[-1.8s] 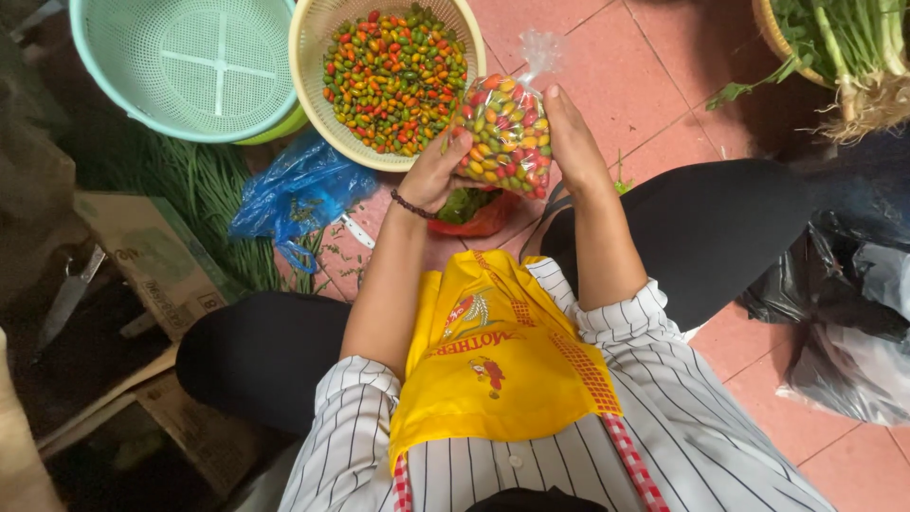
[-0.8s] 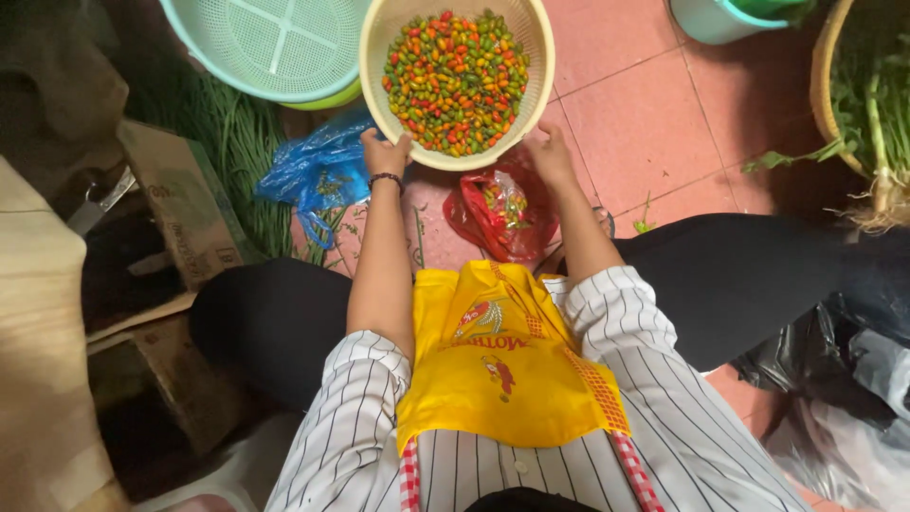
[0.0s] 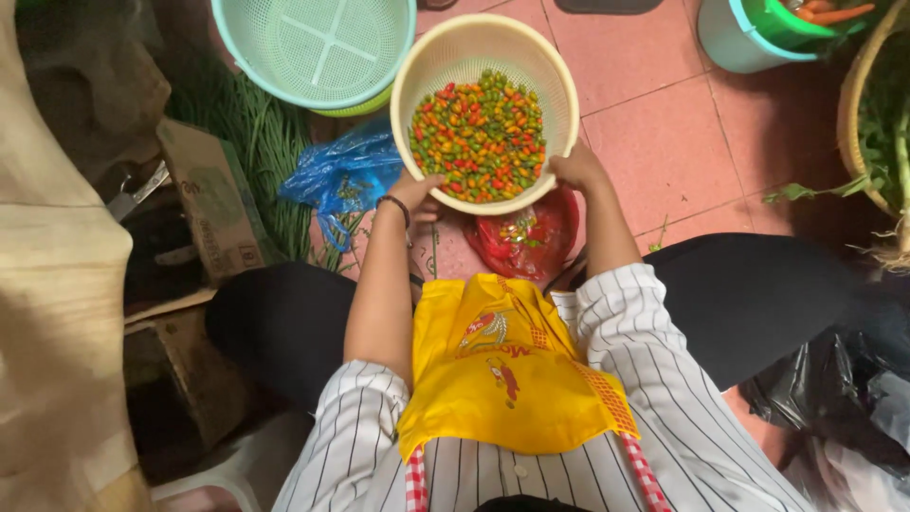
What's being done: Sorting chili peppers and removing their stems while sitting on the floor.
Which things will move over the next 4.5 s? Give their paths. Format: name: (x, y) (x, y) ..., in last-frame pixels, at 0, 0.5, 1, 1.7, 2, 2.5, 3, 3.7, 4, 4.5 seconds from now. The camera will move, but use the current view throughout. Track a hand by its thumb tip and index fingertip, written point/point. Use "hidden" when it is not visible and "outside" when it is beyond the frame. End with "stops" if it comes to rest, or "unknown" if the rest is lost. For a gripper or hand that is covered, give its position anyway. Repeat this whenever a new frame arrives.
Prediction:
left hand: (437, 177)/(418, 167) (417, 157)/(401, 142) (437, 119)/(437, 98) (402, 147)/(398, 136) (447, 134)/(437, 130) (382, 110)/(380, 113) (437, 122)/(439, 100) (372, 159)/(357, 152) (446, 145)/(445, 148) (458, 107)/(457, 109)
right hand: (552, 161)/(557, 134) (458, 94)/(448, 85) (455, 116)/(458, 119) (444, 131)/(453, 115) (441, 142)/(446, 139) (457, 139)/(462, 106) (505, 110)/(510, 108) (532, 140)/(532, 137) (522, 138)/(532, 138) (477, 137)/(478, 114)

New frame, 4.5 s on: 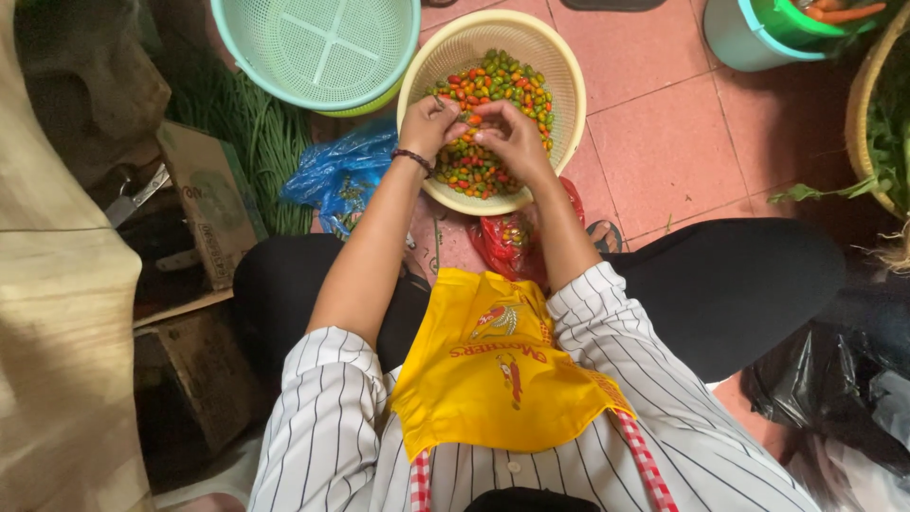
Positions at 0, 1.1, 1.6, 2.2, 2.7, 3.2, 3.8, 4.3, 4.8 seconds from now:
left hand: (456, 106)/(455, 108) (437, 154)/(426, 141) (439, 154)/(429, 141) (400, 158)/(376, 151) (429, 159)/(433, 157) (428, 158)/(431, 158) (428, 159)/(428, 166) (424, 153)/(424, 152) (414, 138)/(397, 134)
right hand: (475, 137)/(476, 114) (506, 124)/(507, 119) (499, 127)/(502, 133) (538, 122)/(546, 126) (495, 94)/(498, 90) (472, 141)/(506, 123) (511, 78)/(504, 72) (499, 94)/(501, 91) (450, 108)/(452, 104)

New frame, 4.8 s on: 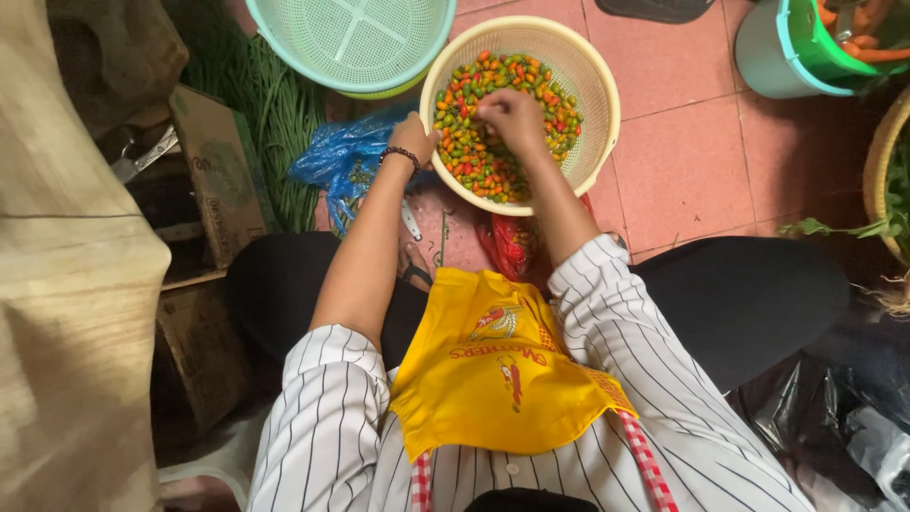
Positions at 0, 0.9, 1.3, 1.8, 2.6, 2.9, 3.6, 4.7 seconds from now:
left hand: (439, 134)/(422, 128) (468, 111)/(463, 102) (405, 155)/(406, 164) (438, 130)/(411, 118) (442, 124)/(428, 107) (466, 111)/(460, 100) (439, 130)/(438, 117) (449, 129)/(447, 121)
right hand: (480, 108)/(483, 105) (474, 117)/(480, 112) (411, 186)/(409, 179) (535, 133)/(549, 128) (489, 144)/(491, 143) (478, 131)/(478, 132) (487, 139)/(492, 138) (472, 92)/(474, 84)

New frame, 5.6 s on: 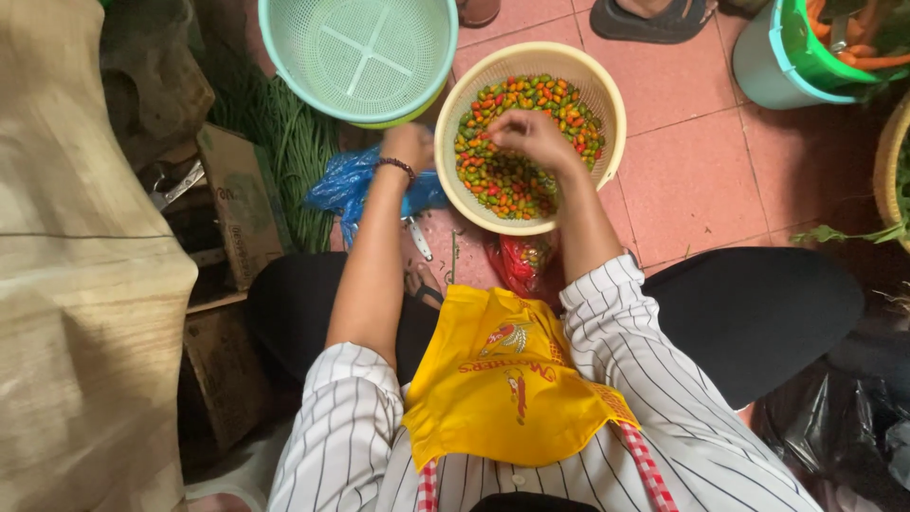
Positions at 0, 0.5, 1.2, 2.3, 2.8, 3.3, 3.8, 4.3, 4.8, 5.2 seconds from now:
left hand: (430, 144)/(430, 143) (447, 148)/(433, 100) (419, 113)/(412, 115) (449, 144)/(443, 132) (448, 154)/(444, 118) (454, 141)/(457, 110) (408, 133)/(405, 119) (476, 148)/(478, 128) (414, 151)/(392, 157) (447, 156)/(433, 150)
right hand: (494, 140)/(491, 134) (476, 131)/(480, 125) (473, 102)/(468, 100) (456, 136)/(458, 133) (429, 118)/(425, 102) (475, 130)/(479, 127) (457, 163)/(458, 162) (510, 139)/(513, 146) (481, 168)/(490, 164) (485, 157)/(487, 158)

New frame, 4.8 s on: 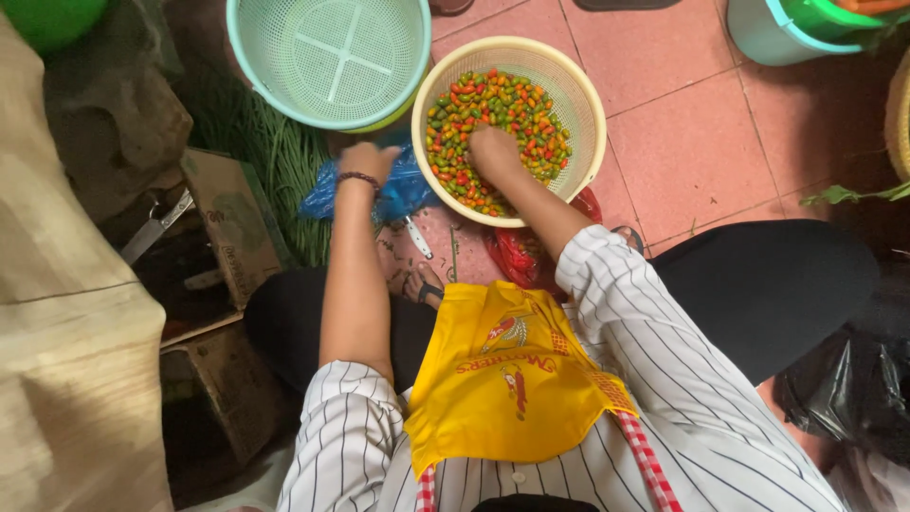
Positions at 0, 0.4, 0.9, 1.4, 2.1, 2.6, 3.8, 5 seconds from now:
left hand: (397, 149)/(376, 158) (430, 151)/(416, 146) (430, 145)/(419, 141) (428, 142)/(418, 136) (469, 137)/(461, 129) (435, 153)/(416, 138) (439, 154)/(425, 139) (440, 152)/(428, 134)
right hand: (466, 159)/(476, 154) (470, 147)/(472, 147) (495, 117)/(497, 124) (469, 198)/(463, 186) (478, 132)/(485, 135) (521, 83)/(536, 73) (489, 107)/(511, 78) (542, 100)/(548, 93)

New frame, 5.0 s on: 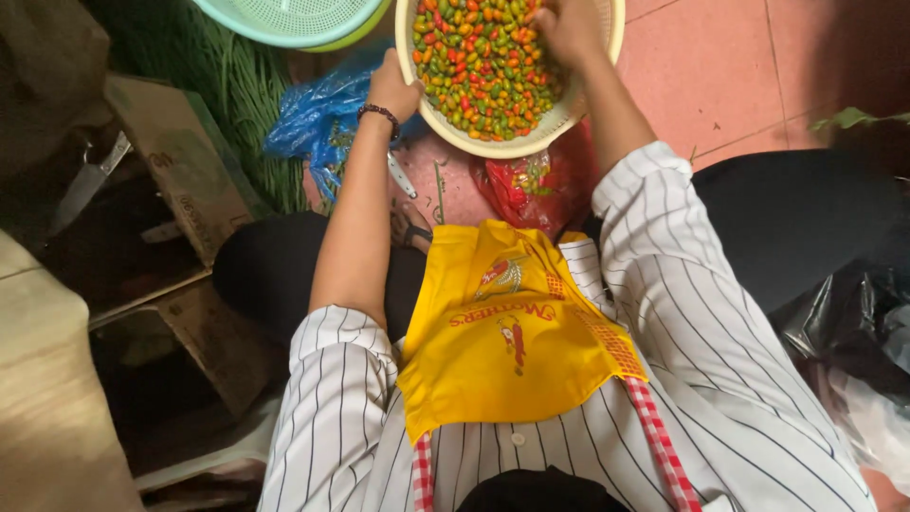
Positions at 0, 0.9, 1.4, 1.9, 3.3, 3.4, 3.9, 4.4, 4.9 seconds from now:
left hand: (419, 80)/(405, 58) (421, 85)/(400, 65) (409, 65)/(386, 54) (438, 59)/(440, 49) (475, 62)/(470, 46) (456, 55)/(452, 42) (407, 52)/(403, 33) (455, 63)/(459, 47) (450, 62)/(446, 47)
right hand: (535, 13)/(543, 4) outside (481, 4)/outside (453, 73)/(455, 66) (487, 45)/(484, 40) (475, 63)/(471, 58) (543, 53)/(541, 52) (514, 55)/(507, 47) (551, 33)/(551, 19)

